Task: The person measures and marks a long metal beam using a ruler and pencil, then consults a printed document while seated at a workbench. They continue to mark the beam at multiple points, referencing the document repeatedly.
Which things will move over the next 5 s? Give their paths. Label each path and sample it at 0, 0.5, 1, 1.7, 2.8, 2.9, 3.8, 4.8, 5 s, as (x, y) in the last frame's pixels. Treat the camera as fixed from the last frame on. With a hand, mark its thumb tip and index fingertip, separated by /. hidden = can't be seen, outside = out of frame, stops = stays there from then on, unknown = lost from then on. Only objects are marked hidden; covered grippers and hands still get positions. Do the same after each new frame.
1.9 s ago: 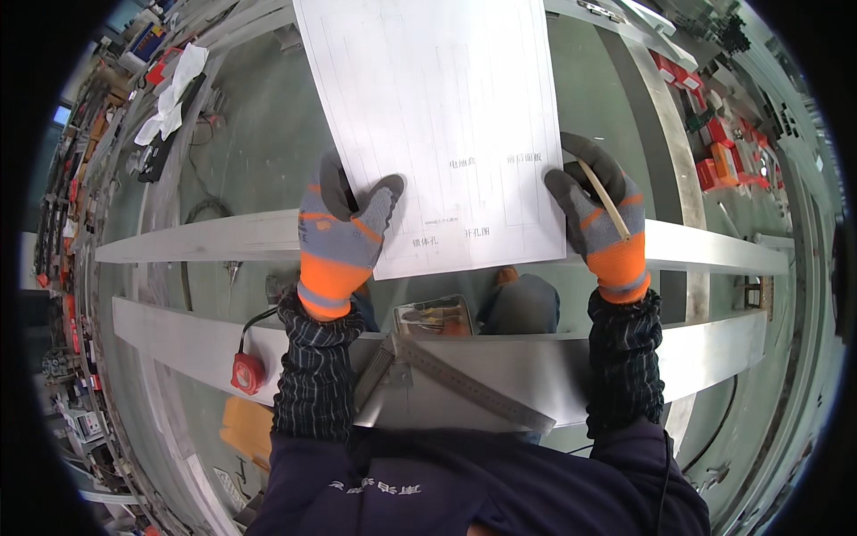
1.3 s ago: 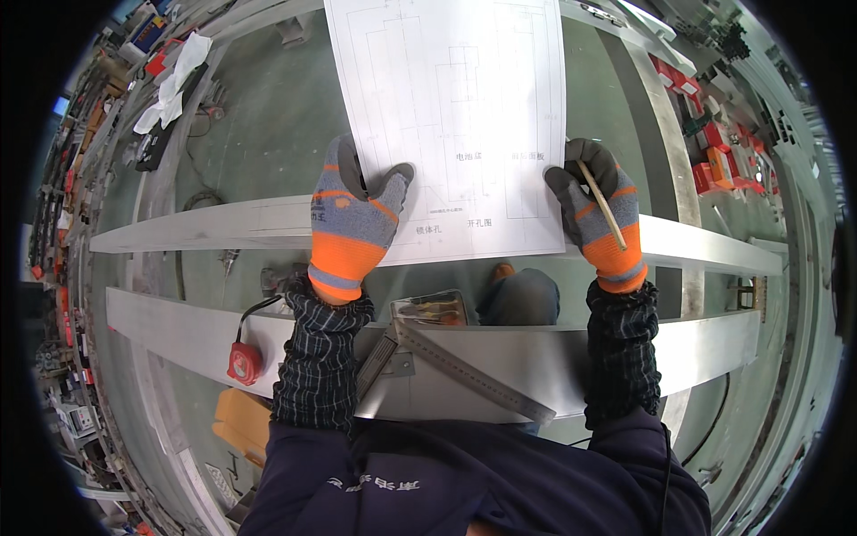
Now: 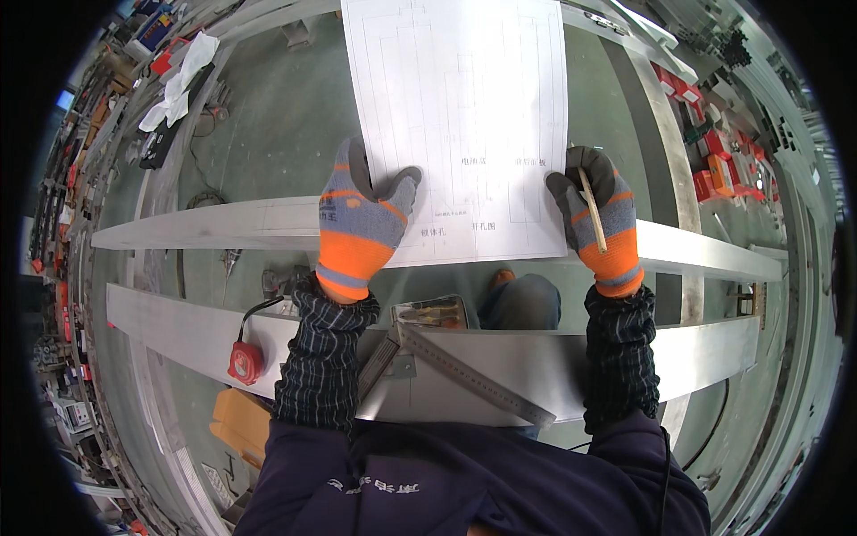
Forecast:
wooden pencil: (592, 206) (591, 208) (590, 209) (587, 211) (571, 211) (576, 214) (586, 209) stops

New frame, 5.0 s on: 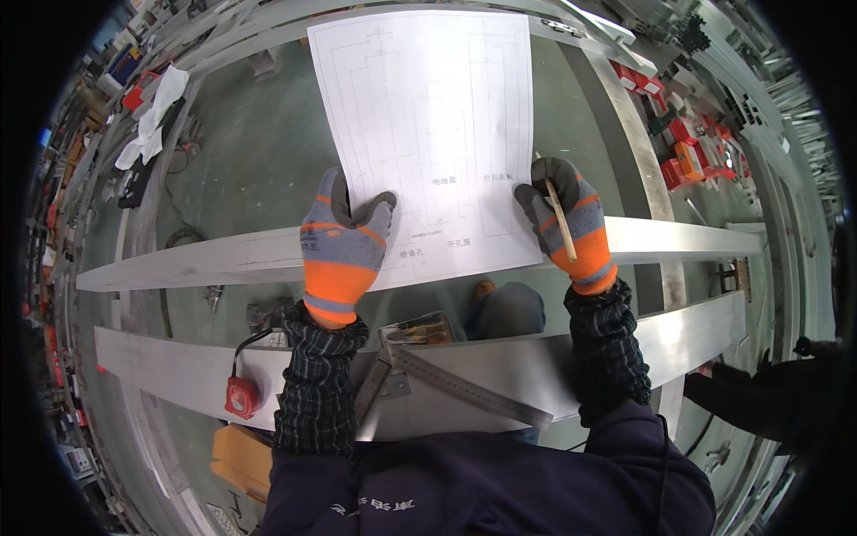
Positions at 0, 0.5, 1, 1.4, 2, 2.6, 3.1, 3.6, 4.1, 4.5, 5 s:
white printed drawing sheet: (428, 142) (424, 145) (423, 147) (418, 147) (414, 147) (413, 147) (410, 147) (409, 148) (415, 143) (209, 226) (179, 396)
wooden pencil: (560, 218) (553, 211) (554, 197) (560, 202) (495, 209) (515, 208) (533, 204) (582, 184) (628, 168) (613, 133) hidden
left hand: (386, 201)/(358, 171) (385, 201)/(353, 170) (385, 203)/(349, 174) (381, 203)/(350, 176) (381, 206)/(354, 182) (380, 208)/(344, 180) (379, 207)/(342, 179) (377, 207)/(343, 180) (371, 200)/(343, 173) (197, 302)/(188, 281) (190, 416)/(181, 416)
right hand: (519, 195)/(534, 178) (524, 185)/(534, 174) (533, 179)/(542, 156) (537, 196)/(539, 174) (495, 228)/(479, 187) (497, 216)/(497, 188) (513, 204)/(514, 181) (567, 178)/(562, 159) (644, 164)/(629, 145) (608, 170)/(606, 140) (601, 158)/(609, 126)

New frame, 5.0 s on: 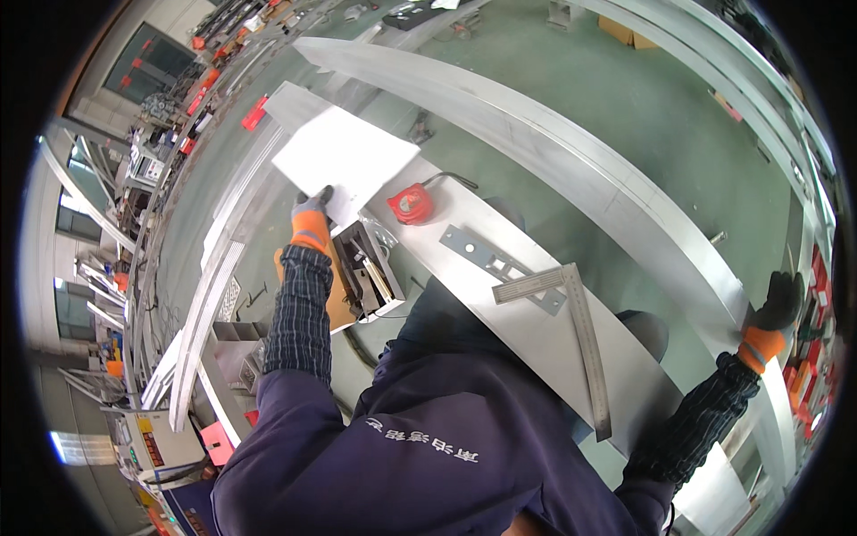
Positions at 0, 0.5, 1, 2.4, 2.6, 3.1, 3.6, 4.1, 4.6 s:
white printed drawing sheet: (344, 161) (364, 156) stops
wooden pencil: hidden hidden hidden (675, 465) (673, 462) (671, 465) (673, 463) (669, 443) (653, 451)
left hand: (327, 187)/(317, 182) (322, 225)/(328, 229) (411, 332)/(410, 346) (477, 271)/(502, 243) (476, 272)/(497, 242) (475, 270)/(494, 240) (472, 273)/(492, 245) (477, 277)/(495, 249) (489, 289)/(511, 250)
right hand: (770, 290)/(789, 272) (772, 291)/(794, 272) (765, 273)/(760, 258) (686, 437)/(690, 426) (683, 435)/(688, 424) (683, 436)/(687, 426) (685, 442)/(692, 431) (682, 442)/(702, 424) (665, 459)/(683, 439)

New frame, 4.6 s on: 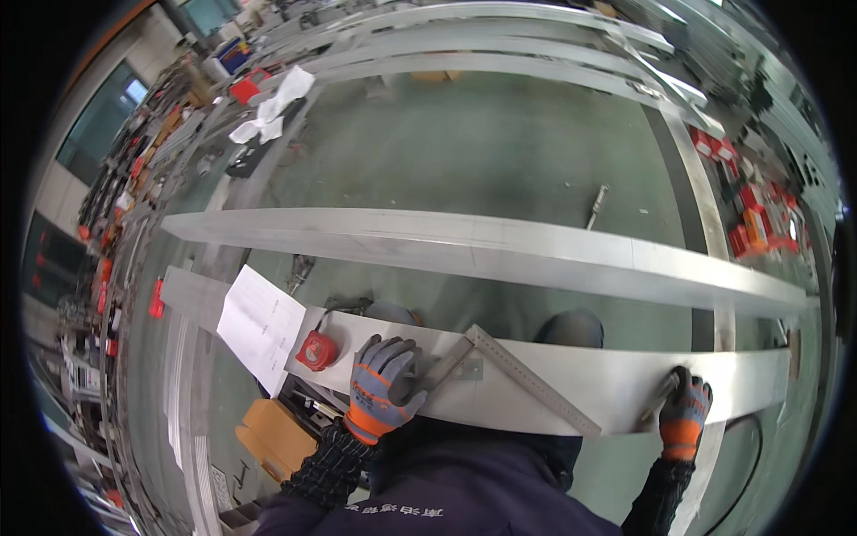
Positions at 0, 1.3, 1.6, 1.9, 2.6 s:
wooden pencil: (659, 398) (665, 379) stops
left hand: (417, 392)/(412, 353) (501, 421)/(502, 415) (379, 309)/(402, 317) (477, 467)/(502, 454) (525, 452)/(511, 442)
right hand: (674, 396)/(677, 370) (484, 433)/(478, 407) (485, 501)/(468, 475) (548, 471)/(554, 455) (559, 481)/(552, 479)

